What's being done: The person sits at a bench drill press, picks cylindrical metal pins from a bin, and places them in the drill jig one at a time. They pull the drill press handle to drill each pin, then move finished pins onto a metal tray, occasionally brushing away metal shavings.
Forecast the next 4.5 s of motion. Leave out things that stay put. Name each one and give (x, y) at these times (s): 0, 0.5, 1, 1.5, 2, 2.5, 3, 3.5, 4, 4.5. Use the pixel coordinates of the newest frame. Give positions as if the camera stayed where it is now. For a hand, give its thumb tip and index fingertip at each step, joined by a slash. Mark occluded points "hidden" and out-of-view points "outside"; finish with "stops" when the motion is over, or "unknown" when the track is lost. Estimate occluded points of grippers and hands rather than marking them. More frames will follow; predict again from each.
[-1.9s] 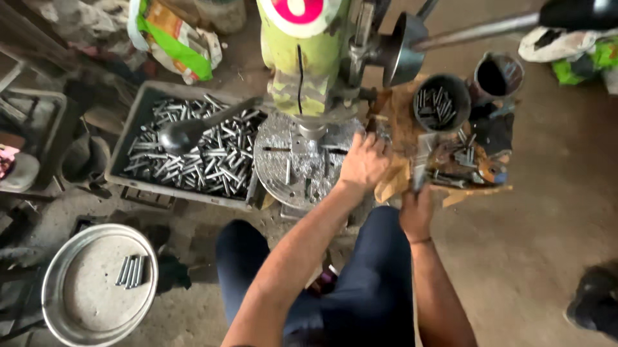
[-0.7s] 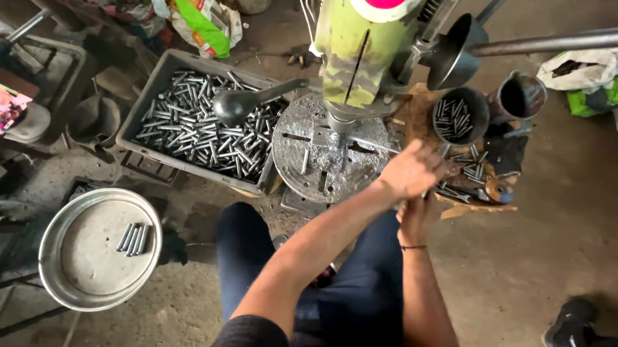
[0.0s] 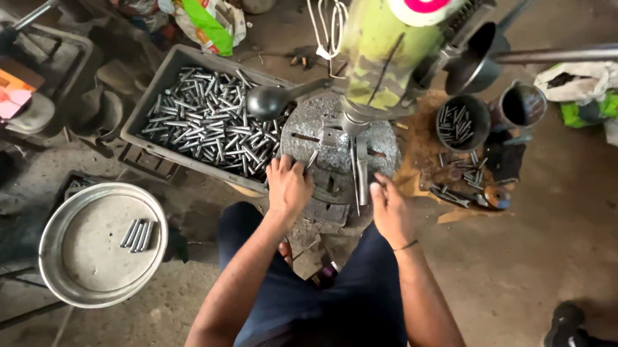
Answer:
left hand: (310, 170)/(304, 166) (302, 141)/(305, 136) (302, 151)/(308, 124) (329, 125)/(333, 103) (298, 120)/(301, 103) (265, 128)/(267, 120) (282, 131)/(285, 127) (295, 131)/(294, 131) (301, 134)/(304, 132) (314, 131)/(320, 113)
right hand: (375, 187)/(378, 175) (390, 196)/(392, 190) (393, 187)/(395, 182) (400, 191)/(402, 186) (411, 196)/(413, 192) (432, 208)/(433, 205) (437, 214)/(439, 210) (443, 215)/(446, 212) (437, 198)/(439, 194) (588, 9)/(537, 1)

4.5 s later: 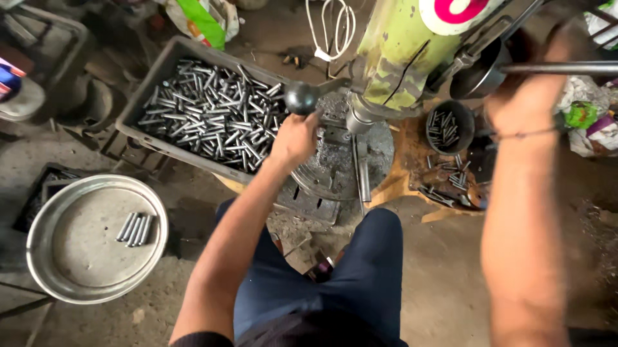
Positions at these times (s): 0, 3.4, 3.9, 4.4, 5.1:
drill press feed handle with steel spokes: (565, 67) (464, 141) (460, 142) stops
bunch of steel pins: (134, 228) hidden (313, 155) stops
left hand: (313, 130)/(320, 112) (317, 161)/(301, 152) (302, 181)/(304, 158) (312, 184)/(320, 169) (315, 181)/(322, 170)
right hand: (573, 29)/(529, 19) (545, 75)/(520, 59) (542, 78)/(514, 66) unknown

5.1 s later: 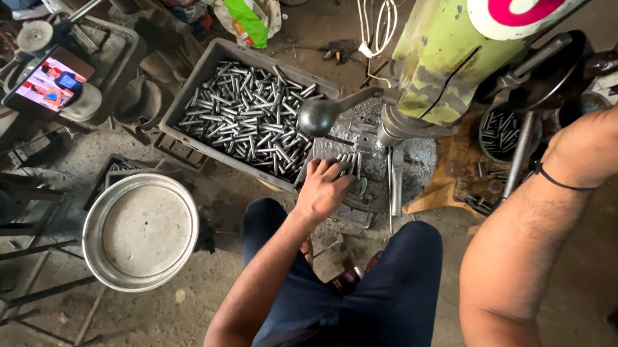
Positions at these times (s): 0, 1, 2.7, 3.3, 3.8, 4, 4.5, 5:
left hand: (346, 188)/(354, 176) (355, 190)/(356, 170) (370, 172)/(362, 149) (368, 176)/(363, 152) stops
right hand: outside/(611, 89) outside/(598, 99) (594, 111)/(577, 109) (584, 110)/(570, 108) (577, 113)/(567, 111) (578, 114)/(568, 113) (573, 118)/(566, 116) (568, 123)/(564, 121)

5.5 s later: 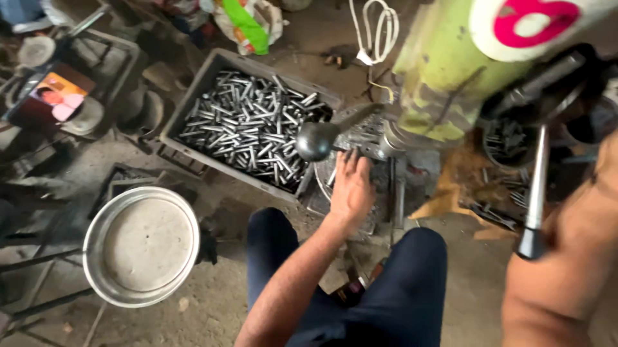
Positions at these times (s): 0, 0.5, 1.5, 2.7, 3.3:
steel vernier caliper: (398, 199) (399, 189) (519, 218) (459, 200) (401, 184)
drill press feed handle with steel spokes: (538, 178) outside stops
left hand: (371, 183)/(367, 162) (390, 233)/(402, 218) (450, 195)/(442, 180) (439, 186)/(439, 180) (373, 218)/(381, 205)
right hand: (607, 94)/(602, 93) (414, 209)/(419, 205) (474, 221)/(482, 223) (429, 210)/(437, 208) (402, 209)/(411, 189)

